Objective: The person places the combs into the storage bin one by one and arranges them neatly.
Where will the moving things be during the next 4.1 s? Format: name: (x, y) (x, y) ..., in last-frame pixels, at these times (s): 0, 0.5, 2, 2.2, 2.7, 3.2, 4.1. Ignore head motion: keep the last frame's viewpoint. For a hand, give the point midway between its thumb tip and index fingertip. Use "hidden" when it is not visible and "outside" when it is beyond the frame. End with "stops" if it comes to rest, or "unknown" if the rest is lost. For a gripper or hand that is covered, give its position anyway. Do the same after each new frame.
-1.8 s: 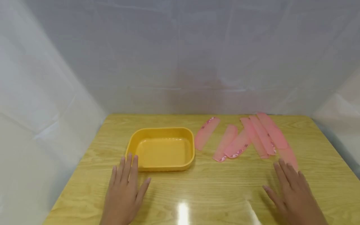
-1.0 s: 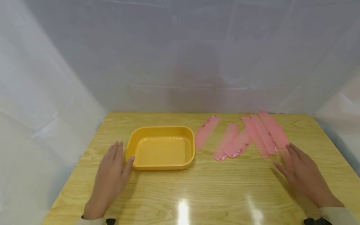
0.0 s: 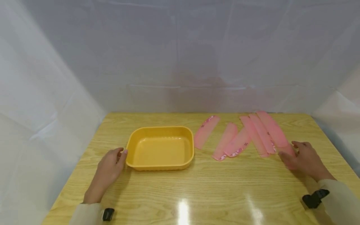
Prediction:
right hand: (278, 147) (276, 147) (279, 142) (277, 138) (271, 132) (270, 135) (268, 136)

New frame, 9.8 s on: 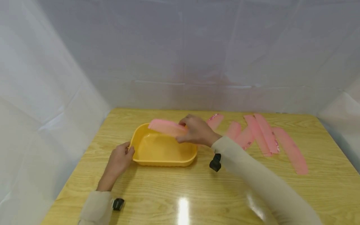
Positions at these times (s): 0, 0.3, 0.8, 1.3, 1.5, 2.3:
pink comb with floral print: (172, 129) (168, 134) (165, 141) (164, 146) stops
right hand: (173, 131) (168, 137) (165, 141) (164, 145) (165, 147) (164, 142)

